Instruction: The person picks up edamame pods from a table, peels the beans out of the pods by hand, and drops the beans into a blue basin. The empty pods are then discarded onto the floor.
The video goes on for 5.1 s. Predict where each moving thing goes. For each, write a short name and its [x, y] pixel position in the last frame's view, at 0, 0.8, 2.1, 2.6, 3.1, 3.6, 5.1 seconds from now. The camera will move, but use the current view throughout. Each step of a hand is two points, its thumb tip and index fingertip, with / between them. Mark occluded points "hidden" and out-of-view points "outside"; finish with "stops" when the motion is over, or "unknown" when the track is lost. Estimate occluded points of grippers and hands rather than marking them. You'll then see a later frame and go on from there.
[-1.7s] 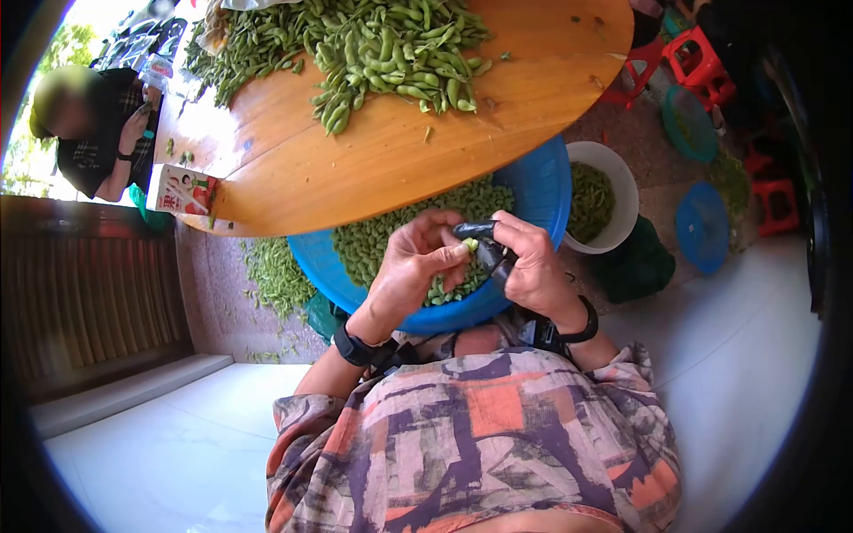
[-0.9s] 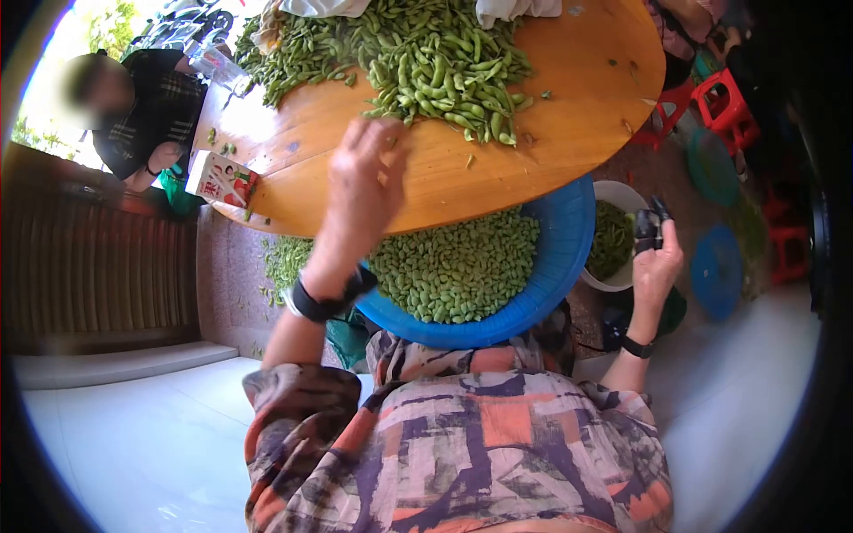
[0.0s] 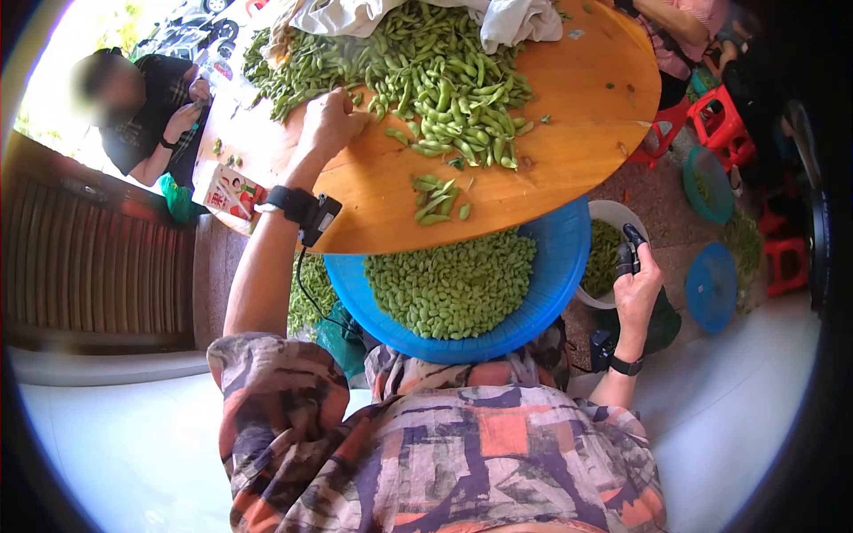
green edamame pod: hidden [505, 267] [493, 279] [484, 277] [486, 288] [488, 285] hidden
left hand: [365, 116]/[346, 114] [500, 285]/[495, 283] [494, 289]/[494, 273] [487, 283]/[490, 267] [487, 289]/[483, 285] [490, 294]/[493, 281] [476, 276]/[474, 270]
right hand: [631, 264]/[630, 239] [522, 287]/[501, 277] [523, 300]/[516, 289] [507, 294]/[500, 288] [509, 287]/[494, 276] [511, 295]/[502, 268] [642, 267]/[643, 244]

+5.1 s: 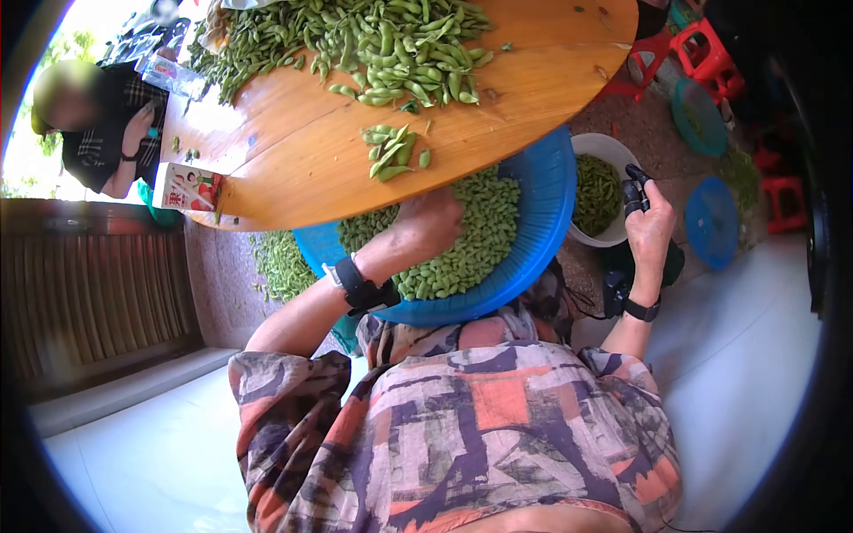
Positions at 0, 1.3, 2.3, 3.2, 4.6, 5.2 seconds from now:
short edamame pod: [424, 159] [424, 159] [424, 159] [439, 153] [470, 234] hidden
left hand: [454, 227]/[453, 220] [474, 244]/[467, 239] [446, 233]/[460, 222] [432, 165]/[430, 152] [464, 237]/[465, 216] [422, 239]/[427, 235]
right hand: [639, 202]/[637, 177] [486, 242]/[469, 233] [483, 241]/[475, 229] [600, 194]/[589, 175] [500, 248]/[478, 225] [529, 235]/[506, 201]

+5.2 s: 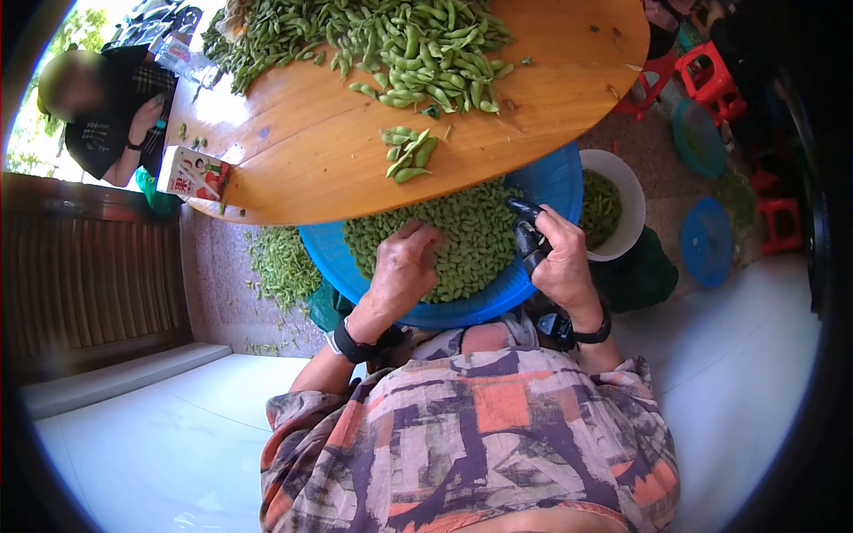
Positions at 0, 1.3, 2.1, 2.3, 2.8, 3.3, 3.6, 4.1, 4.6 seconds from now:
green edamame pod: hidden [389, 163] [483, 220] [483, 235] [481, 237] [479, 228] [478, 225] hidden hidden
curved edamame pod: [411, 173] [411, 173] [411, 173] [411, 173] [411, 173] [411, 173] [411, 173] [411, 175] [466, 207]
left hand: [432, 243]/[437, 239] [387, 165]/[384, 160] [470, 233]/[458, 199] [471, 243]/[470, 214] [473, 259]/[470, 222] [459, 254]/[469, 216] [455, 244]/[469, 219] [393, 183]/[400, 165] [449, 221]/[448, 213]
right hand: [539, 244]/[519, 209] [626, 201]/[624, 178] [502, 234]/[487, 239] [505, 243]/[487, 250] [499, 266]/[493, 257] [494, 255]/[490, 244] [495, 245]/[491, 237] [639, 216]/[640, 193] [520, 225]/[507, 199]

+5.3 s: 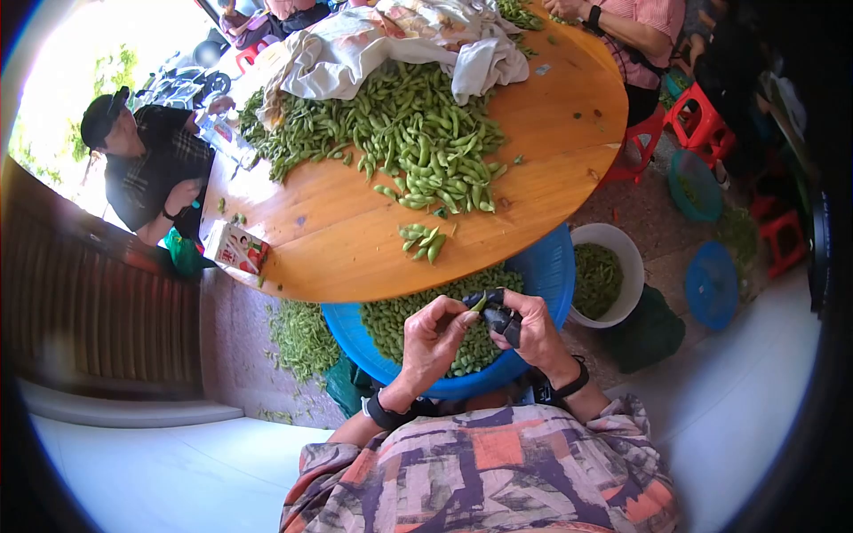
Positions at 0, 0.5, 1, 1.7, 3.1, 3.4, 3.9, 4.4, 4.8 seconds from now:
green edamame pod: hidden hidden hidden hidden hidden hidden hidden [441, 244] [480, 248]
left hand: [470, 315]/[463, 318] [474, 314]/[467, 322] [473, 314]/[468, 317] [468, 319]/[464, 316] [473, 331]/[479, 311] [427, 260]/[430, 247] [431, 233]/[424, 226] [462, 250]/[460, 239] [472, 256]/[472, 252]
right hand: [494, 315]/[478, 313] [502, 316]/[483, 315] [486, 318]/[478, 305] [490, 324]/[480, 311] [491, 310]/[488, 294] [630, 247]/[634, 237] [554, 261]/[545, 241] [509, 269]/[485, 240] [510, 276]/[491, 242]

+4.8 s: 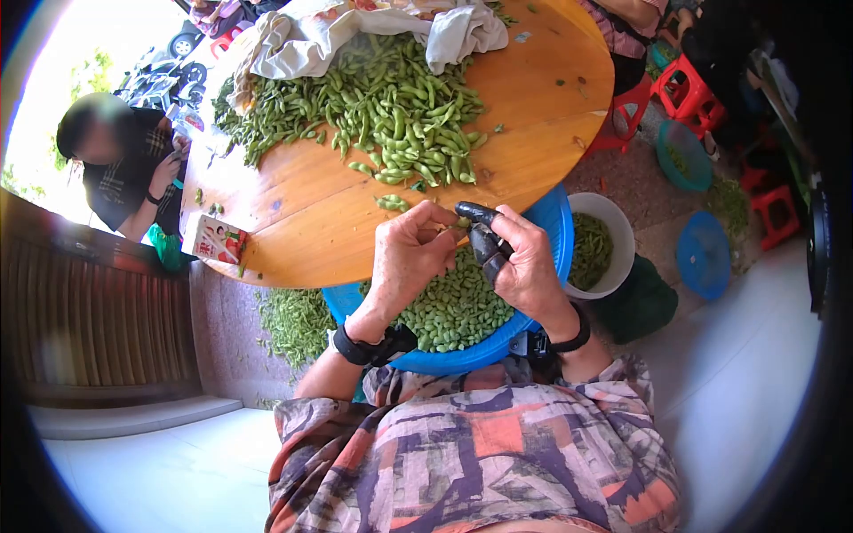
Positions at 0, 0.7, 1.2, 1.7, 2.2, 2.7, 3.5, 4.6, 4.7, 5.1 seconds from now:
green edamame pod: [461, 223] [457, 243] [460, 240] [458, 242] [458, 266] [532, 248] hidden hidden hidden hidden
long edamame pod: [415, 224] [415, 224] [415, 224] [415, 224] [415, 224] [415, 224] [472, 250] [470, 286] [468, 286] [455, 282]
left hand: [454, 231]/[453, 227] [468, 250]/[457, 243] [463, 241]/[471, 244] [460, 243]/[470, 236] [449, 257]/[464, 240] [447, 322]/[456, 313] [462, 257]/[467, 253] [475, 303]/[458, 304] [471, 300]/[457, 302] [456, 284]/[468, 301]
right hand: [495, 251]/[472, 216] [478, 250]/[459, 234] [483, 255]/[473, 237] [488, 268]/[480, 243] [479, 277]/[466, 256] [578, 248]/[547, 241] [503, 268]/[475, 237] [488, 296]/[474, 280] stops

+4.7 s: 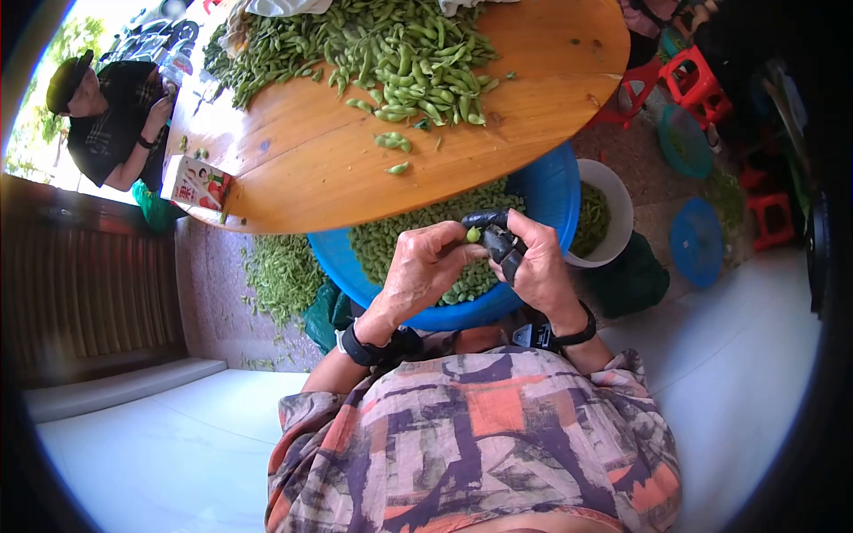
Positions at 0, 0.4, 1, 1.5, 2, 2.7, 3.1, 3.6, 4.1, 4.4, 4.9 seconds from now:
short edamame pod: [397, 168] [397, 168] [397, 168] [400, 165] [478, 225] [475, 245] [528, 217] [579, 190] hidden hidden hidden
left hand: [475, 251]/[460, 253] [462, 231]/[473, 252] [467, 240]/[480, 238] [390, 170]/[392, 158] [471, 235]/[464, 229] [466, 246]/[467, 218] [407, 247]/[420, 237] [404, 250]/[430, 239] [414, 253]/[432, 246] [371, 283]/[370, 273] [447, 234]/[465, 222]
right hand: [495, 249]/[480, 232] [490, 246]/[479, 232] [494, 244]/[487, 227] [612, 209]/[610, 179] [501, 239]/[480, 234] [498, 253]/[482, 233] [543, 223]/[535, 199] [596, 194]/[588, 186] [642, 212]/[645, 190] [641, 215]/[643, 195] [628, 218]/[626, 192]

